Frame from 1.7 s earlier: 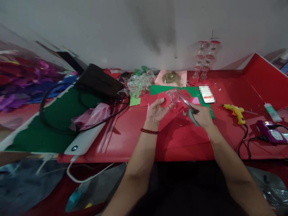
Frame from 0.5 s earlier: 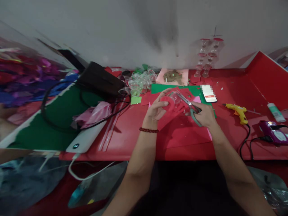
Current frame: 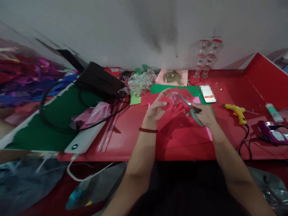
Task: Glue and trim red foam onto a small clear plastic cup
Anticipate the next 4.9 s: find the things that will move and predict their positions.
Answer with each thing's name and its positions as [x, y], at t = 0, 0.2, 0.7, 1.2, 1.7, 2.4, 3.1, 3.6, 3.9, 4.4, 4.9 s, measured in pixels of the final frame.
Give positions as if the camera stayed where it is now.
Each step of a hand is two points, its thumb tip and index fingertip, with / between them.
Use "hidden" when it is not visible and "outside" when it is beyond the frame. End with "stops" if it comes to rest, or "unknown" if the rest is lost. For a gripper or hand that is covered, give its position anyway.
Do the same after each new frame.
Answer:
clear plastic cup with red foam ends: [171, 100] [171, 102] [163, 94] [171, 96] [171, 97] [173, 96] [171, 96] stops
left hand: [167, 104]/[169, 88] [167, 105]/[168, 90] [159, 94]/[161, 90] [166, 98]/[167, 98] [165, 97]/[167, 96] [167, 95]/[172, 96] [166, 96]/[169, 96] stops
right hand: [186, 112]/[186, 106] [187, 113]/[188, 107] [188, 108]/[193, 101] [184, 109]/[187, 103] [186, 108]/[186, 107] [183, 110]/[188, 102] [184, 110]/[186, 107] [184, 110]/[185, 108] [182, 111]/[186, 105] [183, 110]/[187, 105] [186, 108]/[188, 108]

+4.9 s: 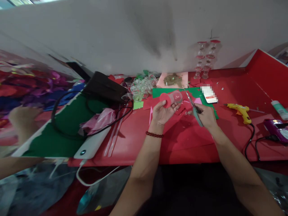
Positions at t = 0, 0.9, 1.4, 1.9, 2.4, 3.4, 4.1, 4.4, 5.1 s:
clear plastic cup with red foam ends: [171, 98] [181, 101] [187, 106] [186, 107] [160, 100] [159, 98] [160, 98] [156, 97] [160, 98]
green-handled scissors: [194, 108] [196, 110] [196, 111] [195, 111] [195, 111] [203, 122] [227, 122] stops
left hand: [166, 99]/[168, 100] [172, 98]/[184, 100] [180, 99]/[183, 99] [182, 105]/[179, 103] [153, 95]/[158, 95] [151, 94]/[156, 94] [152, 94]/[157, 93] [147, 94]/[153, 93] [153, 95]/[157, 94]
right hand: [188, 110]/[189, 110] [185, 110]/[190, 95] [185, 111]/[190, 99] [184, 111]/[187, 99] [199, 116]/[195, 110] [210, 124]/[199, 120] [184, 120]/[176, 116] [174, 127]/[167, 125] [217, 133]/[217, 128]

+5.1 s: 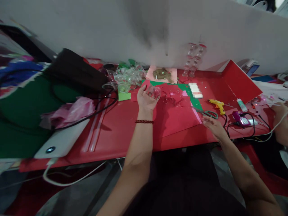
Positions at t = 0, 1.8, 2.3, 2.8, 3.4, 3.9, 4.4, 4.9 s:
clear plastic cup with red foam ends: [152, 91] hidden [129, 127] [131, 126] [147, 126] [167, 120] [173, 101] [171, 100]
red foam sheet: [172, 110] [172, 110] [172, 110] [163, 109] stops
right hand: [202, 122]/[202, 118] [192, 122]/[192, 116] [190, 122]/[190, 114] [182, 124]/[182, 118] [201, 118]/[200, 111] [198, 113]/[195, 110] [174, 96]/[172, 92] [174, 103]/[171, 99]

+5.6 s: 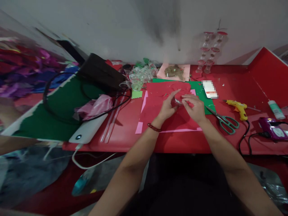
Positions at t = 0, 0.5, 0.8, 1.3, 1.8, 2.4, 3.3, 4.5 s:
left hand: [180, 105]/[180, 91] [182, 104]/[182, 95] [180, 103]/[181, 96] [181, 103]/[180, 99] [180, 98]/[178, 98] [186, 108]/[183, 99] [181, 105]/[178, 97] [183, 104]/[179, 98]
right hand: [182, 100]/[179, 102] [185, 97]/[184, 100] [185, 97]/[184, 101] [184, 97]/[183, 100] [177, 104]/[179, 103] [183, 101]/[182, 105] [183, 104]/[181, 106] [185, 101]/[183, 103]

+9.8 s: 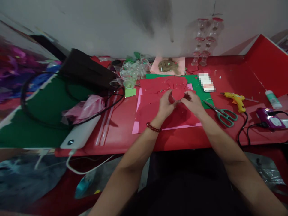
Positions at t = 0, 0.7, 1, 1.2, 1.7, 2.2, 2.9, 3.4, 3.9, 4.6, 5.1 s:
clear plastic cup with red foam ends: [178, 97] [179, 97] [178, 96] [178, 97] [178, 97] [178, 98] [178, 99] [177, 100] [176, 101] [174, 100] [177, 103]
left hand: [180, 100]/[175, 91] [181, 102]/[178, 92] [180, 101]/[177, 92] [180, 102]/[178, 92] [182, 103]/[179, 96] [182, 103]/[178, 97] [180, 106]/[179, 98] [180, 105]/[179, 98] [179, 105]/[179, 98] [177, 103]/[177, 96] [179, 109]/[178, 102]
right hand: [180, 98]/[182, 98] [186, 99]/[183, 100] [183, 99]/[183, 101] [187, 100]/[183, 101] [187, 95]/[184, 97] [180, 98]/[182, 100] [185, 99]/[182, 101] [185, 96]/[182, 99] [185, 94]/[183, 98] [188, 96]/[184, 94] [182, 99]/[183, 103]

